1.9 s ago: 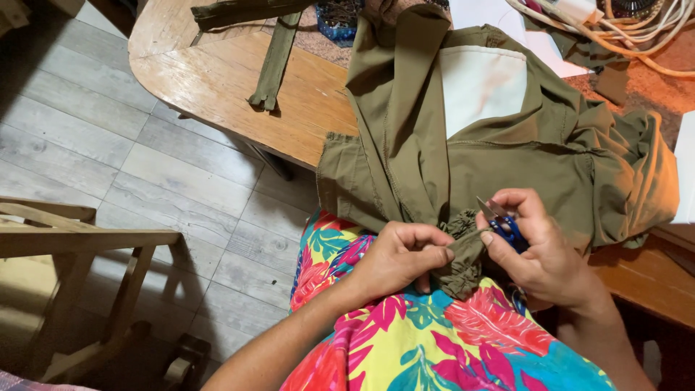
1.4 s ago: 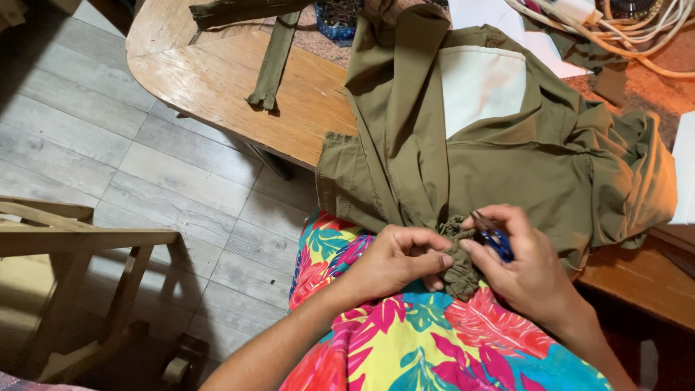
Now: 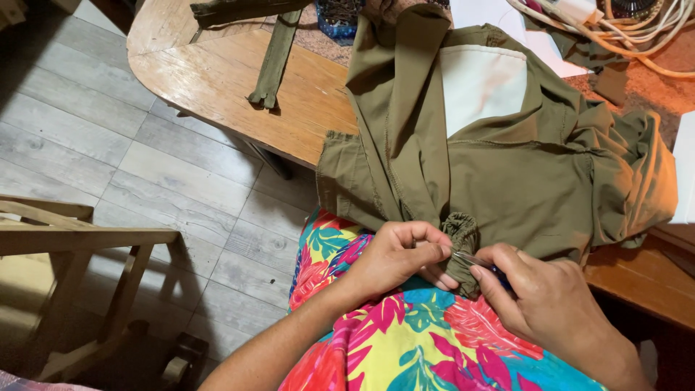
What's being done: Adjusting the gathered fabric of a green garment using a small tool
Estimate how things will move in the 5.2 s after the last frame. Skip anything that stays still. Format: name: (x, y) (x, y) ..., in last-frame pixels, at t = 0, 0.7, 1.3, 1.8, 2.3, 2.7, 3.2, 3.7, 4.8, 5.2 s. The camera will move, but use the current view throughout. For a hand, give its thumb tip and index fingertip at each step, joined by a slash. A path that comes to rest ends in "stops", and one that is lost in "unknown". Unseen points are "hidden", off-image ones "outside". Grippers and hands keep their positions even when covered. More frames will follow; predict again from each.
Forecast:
blue-handled thread snips: (483, 266) (488, 265) (504, 274) (491, 244) (515, 231) (490, 232) (501, 274) (494, 278) stops
left hand: (448, 251)/(448, 250) (453, 250)/(452, 254) (444, 246)/(445, 250) (444, 263)/(454, 257) (456, 267)/(456, 259) (451, 269)/(460, 265) (455, 254)/(456, 264) stops
right hand: (478, 272)/(484, 262) (461, 260)/(473, 270) (478, 273)/(485, 271) (481, 246)/(472, 244) (499, 230)/(496, 234) (474, 237)/(474, 219) (484, 278)/(487, 269) (480, 280)/(487, 272) (477, 279)/(480, 268) (480, 278)/(482, 268)

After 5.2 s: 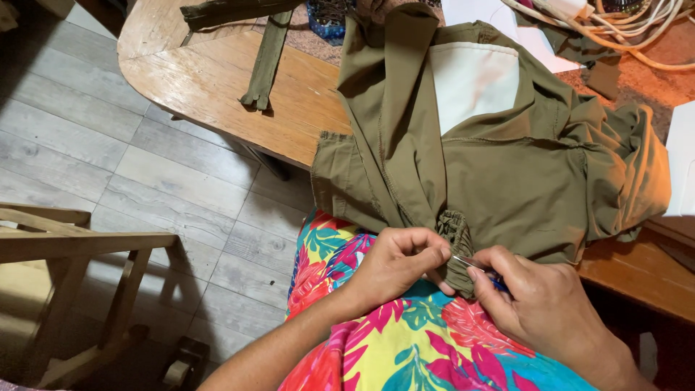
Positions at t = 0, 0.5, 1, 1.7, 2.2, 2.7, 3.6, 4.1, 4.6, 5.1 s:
blue-handled thread snips: (485, 274) (486, 274) (486, 274) (486, 271) (487, 275) (486, 274) (485, 233) (484, 231) (479, 228) (478, 228)
left hand: (450, 251)/(448, 260) (451, 252)/(448, 261) (451, 251)/(449, 261) (449, 249)/(447, 257) (451, 248)/(447, 259) (450, 250)/(447, 259) (441, 207)/(452, 206) (444, 203)/(443, 213) stops
right hand: (475, 275)/(477, 265) (478, 276)/(482, 268) (477, 277)/(484, 268) (473, 272)/(480, 262) (475, 275)/(481, 268) (475, 275)/(481, 268) (466, 223)/(467, 214) (470, 227)/(476, 220) stops

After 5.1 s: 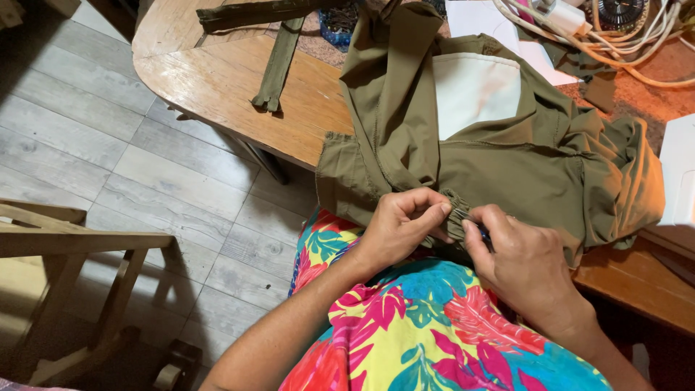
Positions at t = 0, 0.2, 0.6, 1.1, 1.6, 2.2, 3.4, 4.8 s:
blue-handled thread snips: (481, 230) (479, 229) (479, 230) (480, 230) (478, 223) (497, 223) (479, 243) hidden
left hand: (449, 206)/(448, 216) (448, 206)/(447, 216) (443, 206)/(454, 207) (445, 205)/(454, 206) (445, 206)/(454, 206) (447, 207)/(447, 215) (439, 274)/(432, 249) (456, 276)/(455, 282)
right hand: (469, 226)/(477, 224) (468, 224)/(476, 224) (467, 226)/(469, 220) (466, 226)/(470, 220) (466, 220)/(471, 213) (474, 223)/(482, 217) (454, 264)/(454, 242) (513, 269)/(501, 263)

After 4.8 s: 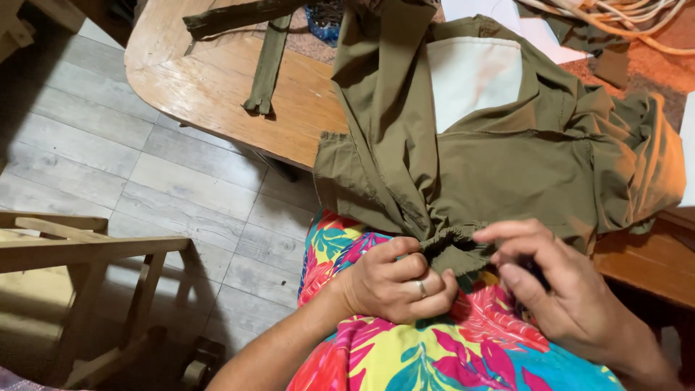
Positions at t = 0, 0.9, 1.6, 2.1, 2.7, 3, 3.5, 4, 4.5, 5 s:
blue-handled thread snips: hidden (497, 291) (498, 283) (515, 263) (508, 264) (504, 267) (451, 279) (478, 250) (464, 255) (460, 255)
left hand: (449, 278)/(449, 284) (465, 299)/(447, 298) (465, 283)/(450, 289) (470, 285)/(449, 301) (443, 284)/(447, 281) (425, 257)/(422, 250) (432, 237)/(423, 250) (439, 269)/(434, 255) (435, 278)/(427, 260) (435, 281)/(423, 260)
right hand: (510, 268)/(498, 261) (472, 286)/(478, 294) (473, 277)/(478, 281) (492, 260)/(489, 258) (479, 258)/(484, 253) (468, 256)/(482, 255) (419, 278)/(424, 271) (476, 258)/(472, 250) (450, 256)/(464, 250) (448, 256)/(459, 248)

